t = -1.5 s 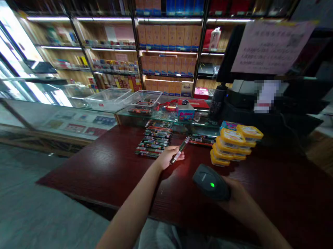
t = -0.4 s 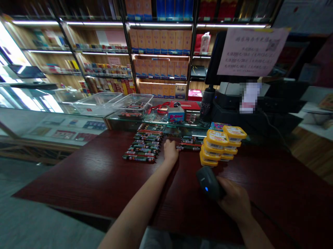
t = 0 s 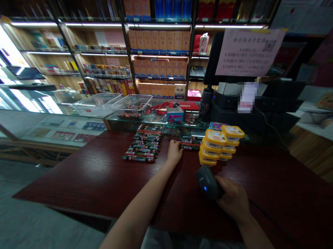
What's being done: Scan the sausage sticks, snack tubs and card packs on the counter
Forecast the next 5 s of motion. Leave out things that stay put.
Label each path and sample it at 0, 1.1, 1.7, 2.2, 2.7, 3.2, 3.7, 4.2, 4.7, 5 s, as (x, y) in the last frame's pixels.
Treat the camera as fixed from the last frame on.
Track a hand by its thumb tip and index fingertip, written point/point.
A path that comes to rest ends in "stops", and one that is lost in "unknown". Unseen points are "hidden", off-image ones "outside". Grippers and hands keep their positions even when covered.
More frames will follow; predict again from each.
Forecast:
black barcode scanner: (209, 183) (210, 186) (204, 182) (199, 179) (207, 181) (207, 184) (208, 185) (208, 186) (205, 183) (201, 177)
red wrapped sausage stick: (138, 159) (146, 162) (178, 149) (178, 148) (183, 157) (188, 151) (191, 153) stops
dark wrapped sausage stick: (140, 156) (140, 156) (140, 156) (140, 156) (140, 156) (140, 156) (140, 156) (143, 157) (163, 154) (162, 153)
left hand: (182, 149)/(183, 143) (133, 164)/(138, 160) (171, 157)/(172, 154) (169, 156)/(171, 155) (173, 160)/(173, 158) (178, 152)/(180, 147) (170, 151)/(174, 148) (138, 159)/(141, 154) (158, 160)/(163, 154) (159, 161)/(163, 155)
right hand: (218, 189)/(213, 180) (220, 192)/(214, 181) (206, 194)/(201, 181) (197, 191)/(196, 182) (215, 190)/(212, 182) (218, 191)/(211, 182) (218, 192)/(212, 183) (217, 192)/(212, 183) (213, 192)/(208, 182) (198, 188)/(198, 179)

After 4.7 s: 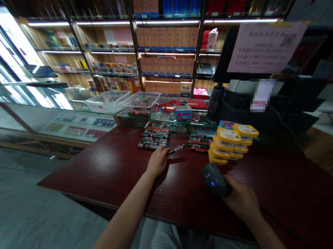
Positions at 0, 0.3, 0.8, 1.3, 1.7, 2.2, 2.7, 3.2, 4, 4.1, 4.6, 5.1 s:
black barcode scanner: (216, 180) (213, 173) (213, 176) (216, 180) (216, 179) (215, 179) (217, 180) (217, 180) (217, 180) (215, 181) (206, 177) (206, 177)
dark wrapped sausage stick: (174, 150) (173, 149) (173, 150) (182, 147) (198, 136) (199, 137) hidden hidden hidden hidden hidden hidden
red and black wrapped sausage stick: (149, 146) (149, 146) (149, 146) (149, 146) (149, 146) (149, 146) (149, 146) (155, 148) (170, 143) (170, 147) stops
left hand: (168, 156)/(172, 150) (169, 156)/(172, 151) (170, 156)/(173, 151) (176, 152)/(177, 148) (190, 139)/(194, 137) (190, 138)/(188, 136) (180, 142)/(182, 140) (147, 149)/(151, 144) (165, 151)/(167, 145) (168, 152)/(170, 146) stops
right hand: (224, 189)/(219, 179) (211, 184)/(209, 175) (212, 189)/(208, 179) (226, 188)/(219, 179) (225, 187)/(219, 177) (226, 187)/(219, 177) (227, 187)/(220, 179) (227, 187)/(221, 178) (226, 188)/(220, 178) (225, 189)/(219, 179) (202, 189)/(202, 184) (204, 189)/(202, 181)

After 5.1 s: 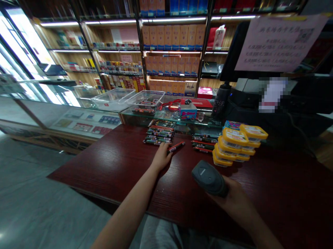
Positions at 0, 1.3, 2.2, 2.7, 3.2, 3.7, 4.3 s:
black barcode scanner: (210, 178) (215, 176) (217, 177) (218, 178) (217, 176) (210, 176) (213, 177)
red and black wrapped sausage stick: (175, 147) (202, 140) hidden hidden hidden hidden hidden
green wrapped sausage stick: (156, 142) (156, 142) (156, 142) (162, 145) (176, 148) (176, 148) (177, 145)
left hand: (172, 152)/(173, 146) (195, 144)/(192, 137) (162, 143)/(165, 141) (157, 147)/(158, 143) (172, 153)/(173, 149) (172, 153)/(172, 152) (171, 150)/(172, 150)
right hand: (208, 190)/(206, 182) (225, 183)/(220, 176) (226, 185)/(221, 177) (228, 185)/(222, 177) (219, 186)/(216, 177) (205, 188)/(206, 184) (208, 188)/(207, 179)

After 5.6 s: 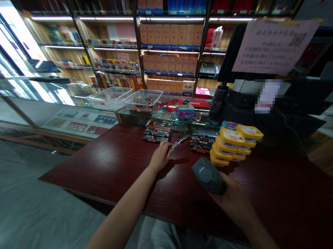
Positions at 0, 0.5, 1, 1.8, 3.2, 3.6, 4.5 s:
green wrapped sausage stick: (179, 142) (181, 141) (197, 134) (199, 135) hidden hidden hidden
dark green wrapped sausage stick: hidden (156, 139) (156, 139) (156, 139) (175, 135) stops
left hand: (173, 149)/(173, 146) (173, 150)/(177, 143) (188, 134)/(191, 131) (190, 136)/(191, 128) (169, 141)/(170, 138) (170, 145)/(172, 139) (170, 146)/(171, 139)
right hand: (210, 187)/(207, 176) (220, 184)/(217, 177) (220, 183)/(217, 176) (221, 184)/(217, 177) (216, 185)/(214, 176) (201, 184)/(200, 172) (217, 185)/(212, 177)

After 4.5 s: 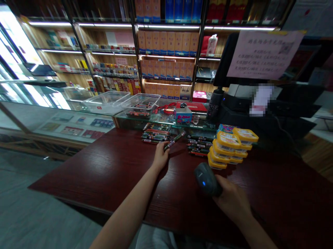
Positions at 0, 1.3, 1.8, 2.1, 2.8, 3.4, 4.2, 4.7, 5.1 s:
red and green wrapped sausage stick: hidden (156, 142) (156, 142) (156, 142) (171, 140) (174, 146) (175, 145) (195, 144) (199, 149)
right hand: (216, 190)/(210, 182) (220, 189)/(212, 181) (220, 191)/(213, 183) (220, 190)/(214, 181) (220, 190)/(214, 182) (199, 194)/(197, 184) (216, 192)/(210, 182) (218, 190)/(212, 181) (219, 191)/(213, 181)

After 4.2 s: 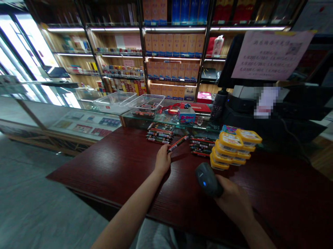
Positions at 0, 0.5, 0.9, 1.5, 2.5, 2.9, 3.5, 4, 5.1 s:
red and green wrapped sausage stick: (177, 144) (197, 144) (201, 149) hidden hidden hidden hidden hidden hidden
dark wrapped sausage stick: (158, 141) (158, 141) (158, 141) (158, 141) (174, 141) (175, 144) (176, 145) (181, 146) hidden
left hand: (170, 153)/(172, 147) (188, 146)/(190, 143) (195, 150)/(195, 143) (174, 144)/(176, 142) (169, 149)/(170, 146) (171, 153)/(171, 149) (172, 154)/(172, 150) (173, 150)/(174, 148) unknown
right hand: (217, 190)/(211, 181) (219, 189)/(213, 180) (220, 190)/(214, 181) (221, 191)/(214, 182) (222, 192)/(214, 183) (207, 191)/(205, 181) (202, 191)/(199, 183) (221, 191)/(216, 181) (222, 191)/(216, 182)

